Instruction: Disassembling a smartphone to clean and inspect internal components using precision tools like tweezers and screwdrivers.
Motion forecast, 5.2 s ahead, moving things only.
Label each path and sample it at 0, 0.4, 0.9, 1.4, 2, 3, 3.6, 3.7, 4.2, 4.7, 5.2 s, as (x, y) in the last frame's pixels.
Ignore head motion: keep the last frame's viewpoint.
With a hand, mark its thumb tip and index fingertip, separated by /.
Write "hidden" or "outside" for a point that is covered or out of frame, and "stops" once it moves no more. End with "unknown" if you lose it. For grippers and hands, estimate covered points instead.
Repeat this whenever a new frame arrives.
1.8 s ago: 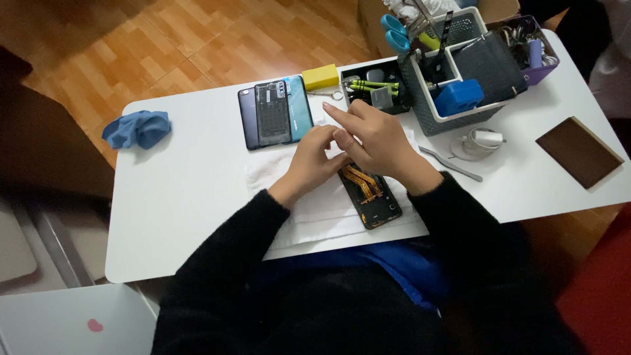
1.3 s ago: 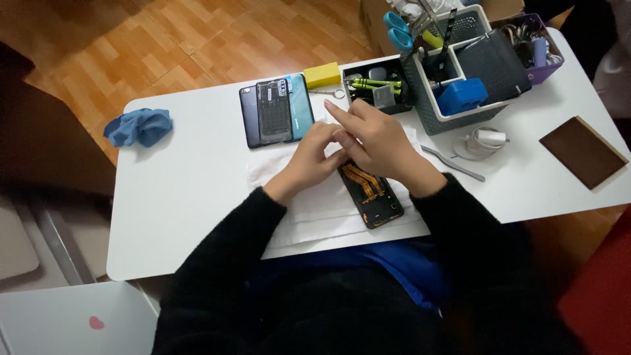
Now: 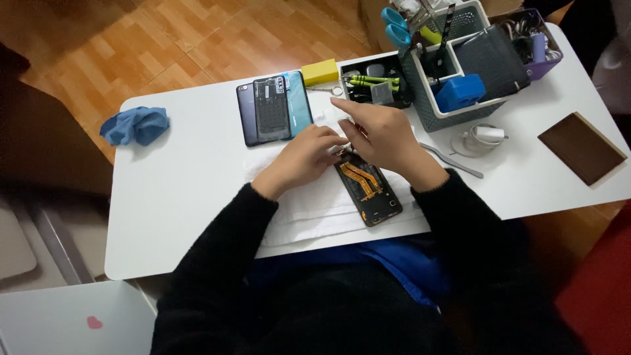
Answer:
red precision screwdriver: (350, 145) (352, 142) (364, 124) (355, 131) (362, 134) (362, 136) (408, 158) (415, 162) (387, 167) stops
small silver phone component: hidden hidden hidden hidden (334, 166) (341, 171) (321, 144) (313, 143) (310, 151) stops
left hand: (337, 158)/(343, 144) (345, 155)/(350, 144) (343, 145)/(352, 139) (323, 139)/(330, 135) (330, 156)/(332, 155) (338, 171)/(338, 165) (322, 146)/(324, 142) (308, 147)/(313, 141) (362, 220)/(362, 196) (362, 217)/(356, 199) (361, 249)/(379, 193)
right hand: (344, 119)/(332, 99) (347, 115)/(336, 94) (372, 93)/(362, 76) (353, 112)/(341, 104) (361, 99)/(347, 90) (359, 102)/(346, 92) (355, 103)/(349, 100) (363, 139)/(360, 140) (385, 157)/(386, 154) stops

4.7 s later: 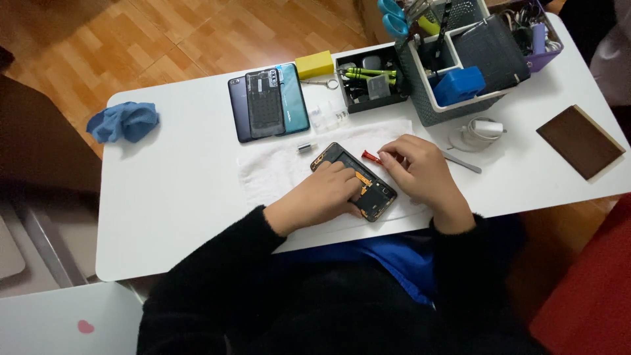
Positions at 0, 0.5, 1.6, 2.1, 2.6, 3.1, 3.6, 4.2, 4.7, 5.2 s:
opened black smartphone with orange flex cables: (356, 182) (354, 191) (338, 181) stops
left hand: (358, 215)/(351, 197) (357, 248)/(375, 191) (339, 231)/(345, 147) (339, 232)/(344, 148) (338, 227)/(343, 146) (335, 227)/(342, 149) (327, 225)/(341, 145) (330, 226)/(343, 148) stops
right hand: (381, 151)/(379, 152) (384, 149)/(383, 150) (342, 208)/(350, 151) (343, 195)/(351, 151) (339, 204)/(349, 147) (336, 202)/(345, 147) (335, 202)/(343, 147) (338, 200)/(344, 147) stops

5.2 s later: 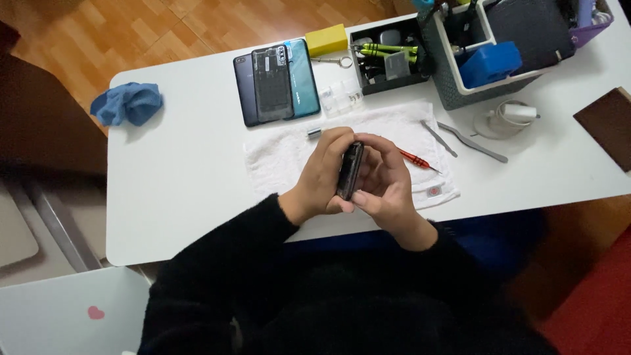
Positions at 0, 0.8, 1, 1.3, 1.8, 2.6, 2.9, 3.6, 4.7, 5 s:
left hand: (344, 221)/(357, 135) (351, 223)/(358, 138) (350, 223)/(357, 138) (358, 216)/(359, 133) (357, 215)/(355, 131) (360, 217)/(353, 132) (360, 217)/(352, 133) (354, 216)/(352, 131) (350, 219)/(355, 135) (348, 220)/(357, 134)
right hand: (352, 195)/(360, 136) (353, 198)/(359, 138) (352, 197)/(360, 139) (356, 194)/(365, 137) (358, 186)/(368, 137) (365, 175)/(361, 134) (366, 173)/(363, 134) (364, 174)/(361, 134) stops

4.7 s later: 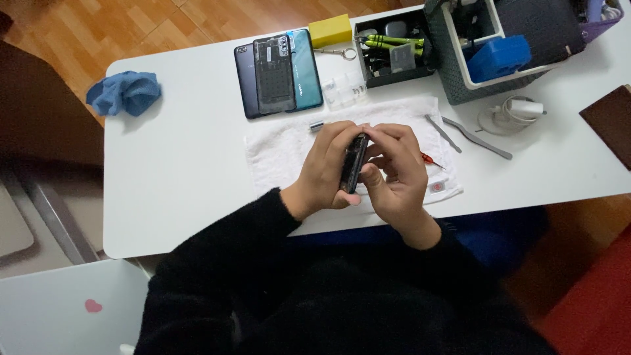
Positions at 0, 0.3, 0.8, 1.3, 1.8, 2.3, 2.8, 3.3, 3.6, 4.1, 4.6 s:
opened black smartphone with orange flex cables: (354, 164) (354, 163) (352, 166) (353, 154) (343, 154) (340, 155) (340, 155) (340, 155) (340, 155) (341, 155) (348, 149)
left hand: (355, 214)/(361, 127) (353, 214)/(363, 126) (344, 215)/(362, 130) (386, 192)/(375, 117) (373, 150)/(380, 127) (367, 150)/(376, 141) (369, 152)/(370, 144) (355, 142)/(359, 145) (313, 103)/(311, 121) (336, 182)/(342, 139) (347, 146)/(351, 143)
right hand: (367, 165)/(370, 128) (366, 165)/(371, 127) (362, 159)/(368, 128) (399, 155)/(403, 128) (395, 143)/(391, 146) (379, 142)/(375, 147) (369, 147)/(365, 153) (376, 147)/(370, 152) (390, 140)/(384, 143) (361, 188)/(365, 136) (377, 138)/(376, 136)

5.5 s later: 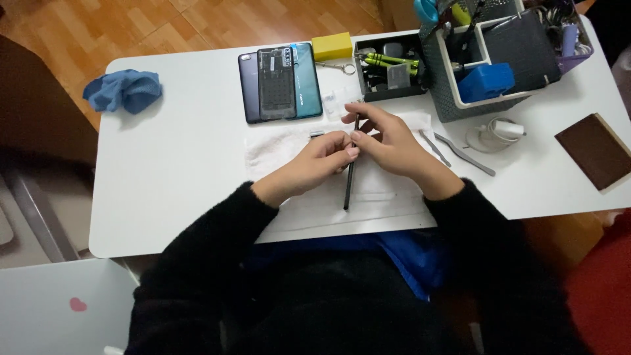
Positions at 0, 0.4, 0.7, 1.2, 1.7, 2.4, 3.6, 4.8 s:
left hand: (358, 151)/(352, 158) (358, 153)/(353, 160) (360, 154)/(353, 160) (362, 159)/(352, 161) (363, 154)/(354, 161) (361, 148)/(353, 161) (362, 136)/(363, 123) (383, 157)/(347, 123)
right hand: (353, 132)/(348, 107) (358, 143)/(345, 108) (358, 143)/(345, 113) (359, 140)/(345, 114) (361, 131)/(347, 115) (366, 120)/(351, 115) (362, 118)/(350, 110) (384, 112)/(374, 111)

